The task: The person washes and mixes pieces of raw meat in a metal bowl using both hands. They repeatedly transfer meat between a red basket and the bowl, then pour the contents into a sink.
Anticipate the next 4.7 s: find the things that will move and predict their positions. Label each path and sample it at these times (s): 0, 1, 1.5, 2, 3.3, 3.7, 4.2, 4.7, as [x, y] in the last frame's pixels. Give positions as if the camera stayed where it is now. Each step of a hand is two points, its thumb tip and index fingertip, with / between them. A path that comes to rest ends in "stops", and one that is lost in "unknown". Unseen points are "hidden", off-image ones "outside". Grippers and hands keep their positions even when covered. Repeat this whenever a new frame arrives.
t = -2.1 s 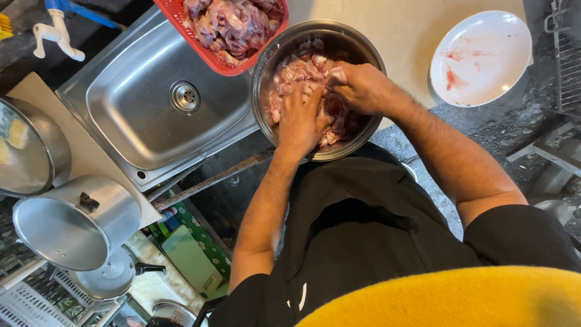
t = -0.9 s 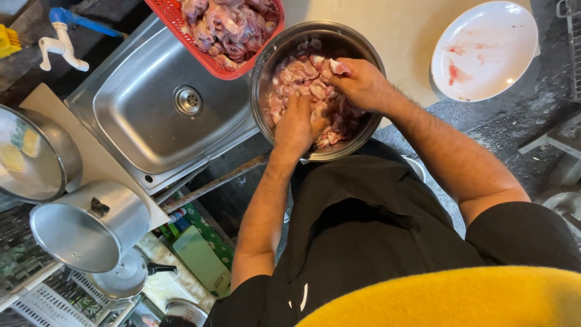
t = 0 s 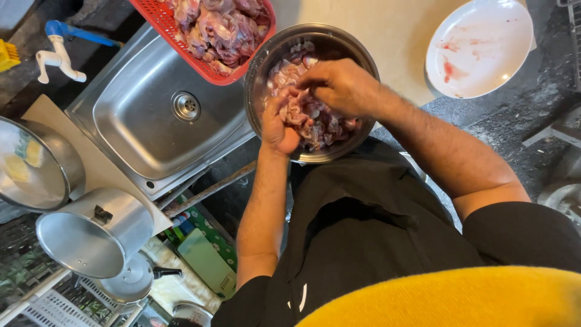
left hand: [287, 86]/[295, 90] [314, 88]/[310, 65] [305, 109]/[304, 103] [291, 116]/[292, 101] [305, 115]/[303, 102] [317, 105]/[311, 95] [310, 108]/[309, 97] [267, 96]/[280, 95]
right hand: [316, 93]/[298, 89] [314, 86]/[309, 92] [325, 112]/[320, 107] [320, 87]/[319, 88] [323, 87]/[315, 87] [321, 104]/[304, 89] [308, 97]/[311, 91] [301, 101]/[291, 96]

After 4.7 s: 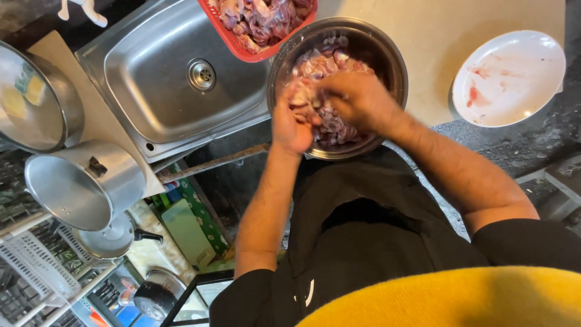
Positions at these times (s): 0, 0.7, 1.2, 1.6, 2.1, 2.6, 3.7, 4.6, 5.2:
pile of raw meat pieces: [324, 95] [327, 97] [329, 97] [331, 96] [331, 97] [329, 97] [329, 98] [308, 107] [298, 107]
left hand: [292, 82]/[305, 84] [304, 108]/[303, 83] [322, 115]/[324, 88] [316, 95]/[319, 90] [320, 111]/[324, 101] [314, 96]/[316, 98] [331, 94]/[329, 81] [327, 96]/[337, 102] [310, 95]/[302, 90]
right hand: [327, 96]/[318, 88] [334, 104]/[325, 98] [336, 99]/[331, 78] [348, 73]/[346, 86] [361, 89]/[354, 86] [361, 85]/[352, 78] [364, 86]/[366, 94] [355, 116]/[353, 102] [331, 102]/[336, 85]

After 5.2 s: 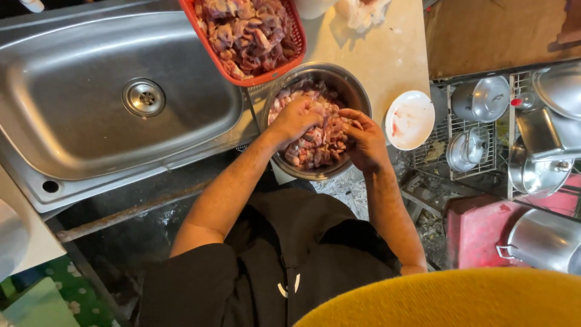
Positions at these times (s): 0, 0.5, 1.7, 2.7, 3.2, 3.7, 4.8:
left hand: [325, 120]/[317, 116] [321, 113]/[321, 116] [316, 112]/[317, 111] [261, 20]/outside [265, 18]/[260, 2] unknown
right hand: [341, 126]/[342, 114] [352, 102]/[345, 122] [340, 127]/[335, 119] [295, 54]/[289, 21] [340, 113]/[336, 106] [308, 139]/[301, 113] [333, 128]/[331, 124]

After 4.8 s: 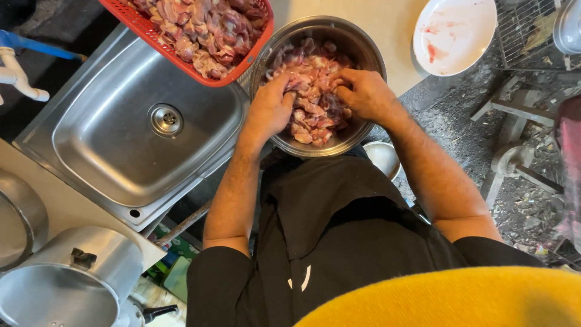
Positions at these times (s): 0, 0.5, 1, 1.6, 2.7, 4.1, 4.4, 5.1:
left hand: [296, 98]/[302, 84] [309, 98]/[312, 88] [304, 105]/[309, 81] [317, 114]/[318, 96] [305, 110]/[317, 106] [303, 95]/[297, 83] [299, 111]/[290, 103] [298, 126]/[288, 108]
right hand: [332, 93]/[330, 88] [334, 99]/[323, 81] [335, 99]/[332, 91] [340, 74]/[339, 91] [333, 84]/[335, 87] outside unknown

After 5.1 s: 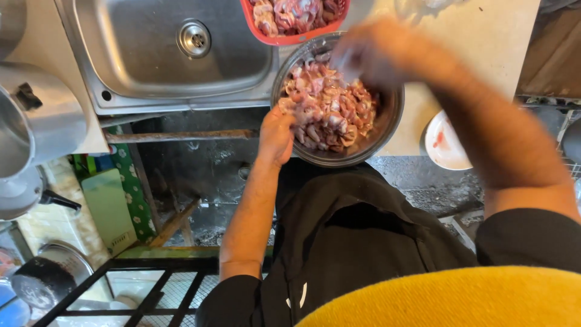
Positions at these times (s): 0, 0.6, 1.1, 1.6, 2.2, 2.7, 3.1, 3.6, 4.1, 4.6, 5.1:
pile of raw meat pieces: [328, 105] [332, 102] [339, 106] [341, 107] [341, 110] [342, 106] [340, 106] [345, 106] [344, 100] [332, 104] [328, 98]
left hand: [298, 120]/[301, 100] [321, 98]/[322, 96] [321, 90]/[323, 99] [318, 104]/[318, 105] [308, 107]/[316, 106] [328, 112]/[332, 104] [319, 100]/[324, 101] [331, 101]/[330, 98] [333, 98]/[332, 108] outside/[287, 16] [306, 105]/[318, 74]
right hand: [363, 63]/[336, 56] [322, 126]/[317, 95] [340, 95]/[339, 100] [333, 134]/[332, 113] [344, 108]/[343, 91] [346, 132]/[339, 109] [343, 116]/[341, 112] [351, 110]/[346, 101] [348, 90]/[349, 93] [315, 13]/[327, 21] [327, 113]/[338, 66]

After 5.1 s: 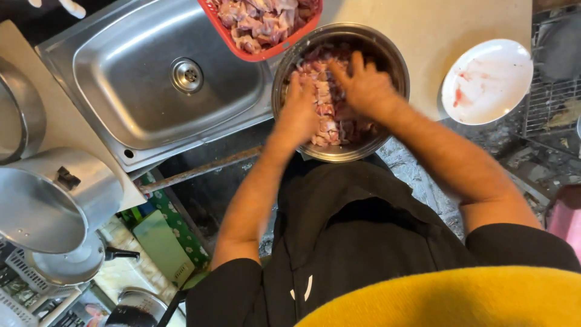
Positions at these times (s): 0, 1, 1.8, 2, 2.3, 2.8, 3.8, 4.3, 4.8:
round metal bowl: [340, 92] [340, 92] [340, 92] [340, 92] [340, 92] [340, 92] [350, 90] [340, 91] [303, 106]
pile of raw meat pieces: [330, 100] [345, 100] [341, 100] [344, 100] [344, 100] [341, 99] [338, 99] [347, 103] [298, 121]
left hand: [310, 110]/[313, 77] [323, 91]/[328, 90] [336, 127]/[338, 102] [339, 114]/[338, 95] [335, 100]/[334, 101] [327, 113]/[322, 113] [300, 114]/[278, 99] [327, 147]/[323, 138] [287, 163]/[283, 158]
right hand: [333, 113]/[331, 63] [350, 79]/[348, 82] [342, 121]/[338, 96] [346, 118]/[336, 93] [346, 91]/[341, 87] [350, 114]/[354, 108] [335, 102]/[336, 53] [305, 92]/[304, 78] [284, 98]/[279, 79]

